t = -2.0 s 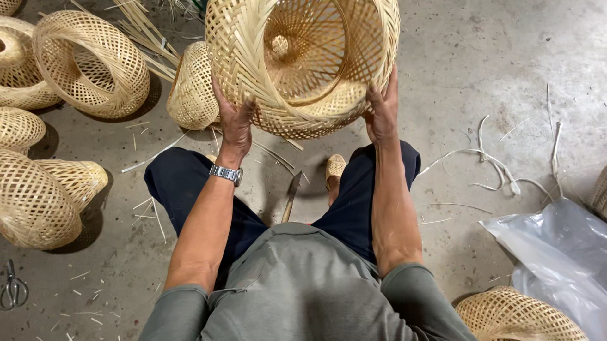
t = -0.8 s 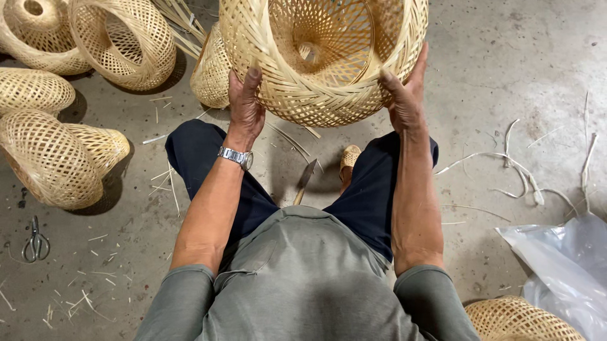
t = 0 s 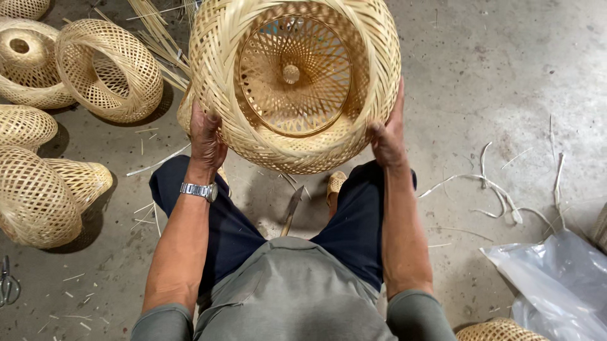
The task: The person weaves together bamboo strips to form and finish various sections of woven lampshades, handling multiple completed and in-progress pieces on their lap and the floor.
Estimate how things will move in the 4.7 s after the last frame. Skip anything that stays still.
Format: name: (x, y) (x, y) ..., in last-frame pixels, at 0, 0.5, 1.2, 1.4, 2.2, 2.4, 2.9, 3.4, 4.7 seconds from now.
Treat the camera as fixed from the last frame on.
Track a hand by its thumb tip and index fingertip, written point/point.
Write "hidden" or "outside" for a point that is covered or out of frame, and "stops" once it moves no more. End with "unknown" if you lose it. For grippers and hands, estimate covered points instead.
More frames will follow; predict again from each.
woven bamboo lampshade: (295, 81) (295, 84) (290, 107) (292, 110) (290, 117) (288, 114) (279, 109) (280, 109) (288, 123)
left hand: (214, 117)/(204, 82) (250, 157)/(210, 119) (249, 167)/(214, 136) (256, 162)/(212, 136) (232, 133)/(204, 112) (226, 130)/(203, 110) (216, 132)/(194, 103) (216, 139)/(195, 108) (197, 149)/(210, 127)
right hand: (373, 125)/(398, 71) (353, 156)/(371, 121) (339, 139)/(363, 115) (334, 149)/(362, 124) (350, 133)/(365, 108) (351, 139)/(367, 112) (344, 142)/(362, 116) (340, 150)/(360, 124) (358, 128)/(385, 92)

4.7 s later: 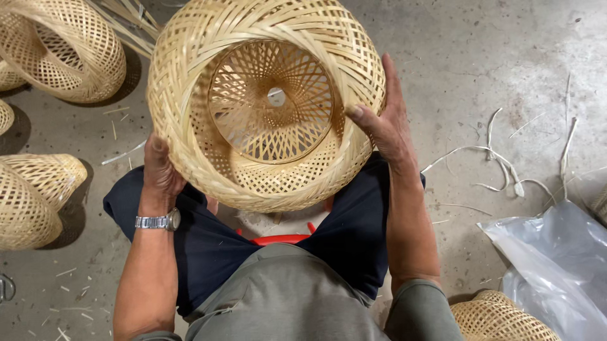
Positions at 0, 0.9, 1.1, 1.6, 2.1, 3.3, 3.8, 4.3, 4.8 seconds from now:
woven bamboo lampshade: (267, 102) (257, 103) (252, 101) (246, 100) (258, 101) (281, 135) (283, 126) (274, 105) (287, 106)
left hand: (159, 141)/(178, 106) (182, 144)/(154, 90) (174, 145)/(146, 85) (178, 146)/(140, 81) (194, 153)/(152, 86) (225, 167)/(185, 100) (207, 140)/(189, 99) (174, 101)/(202, 89) (193, 106)/(216, 93)
right hand: (352, 110)/(388, 56) (339, 141)/(366, 89) (367, 122)/(357, 84) (334, 136)/(359, 84) (339, 130)/(376, 70) (345, 90)/(358, 67) (371, 70)/(356, 71) (364, 100)/(343, 92) (375, 97)/(356, 88)

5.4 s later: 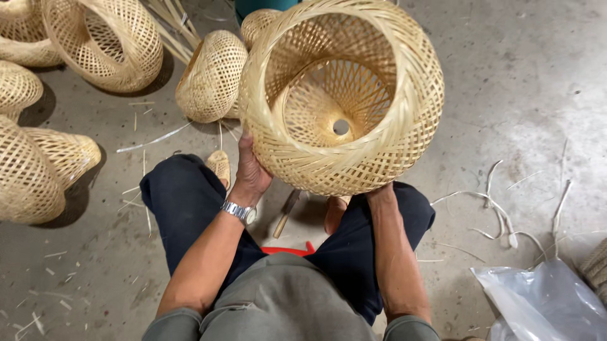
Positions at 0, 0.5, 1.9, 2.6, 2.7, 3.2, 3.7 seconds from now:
woven bamboo lampshade: (340, 98) (336, 92) (395, 62) (492, 92) (526, 89) outside outside
left hand: (247, 132)/(267, 114) (233, 132)/(271, 118) (265, 123)/(273, 129) (290, 132)/(297, 130) (297, 131)/(301, 128) (312, 127)/(308, 122) (339, 142)/(332, 140)
right hand: (382, 144)/(367, 137) (391, 138)/(373, 131) (429, 23)/(456, 3) (554, 30)/outside (578, 46)/outside outside outside

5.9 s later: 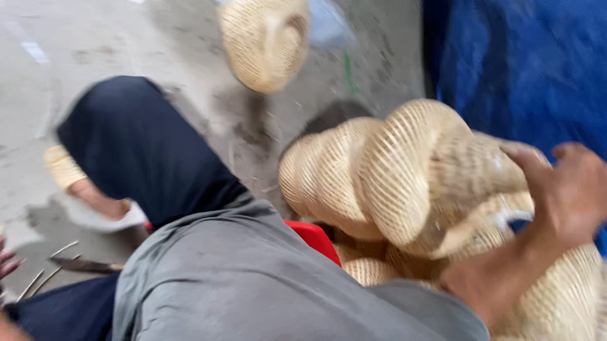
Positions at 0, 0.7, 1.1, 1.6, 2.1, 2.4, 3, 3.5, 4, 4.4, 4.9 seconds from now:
left hand: (17, 211)/(21, 224) outside outside outside unknown
right hand: (513, 154)/(558, 161) (124, 206)/(116, 175) (72, 233)/(73, 191) (45, 232)/(57, 191) outside outside outside outside outside outside outside

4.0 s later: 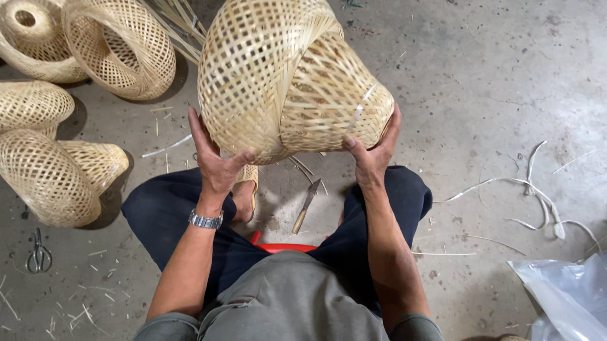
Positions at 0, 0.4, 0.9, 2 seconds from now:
woven bamboo lampshade with white tie: (289, 83) (305, 68) (292, 73) (273, 101)
left hand: (255, 154)/(194, 107) (205, 126)/(197, 96) (201, 114)/(248, 93) (214, 107)/(225, 87)
right hand: (348, 139)/(395, 103) (393, 128)/(385, 104) (393, 106)/(365, 84) (370, 109)/(379, 83)

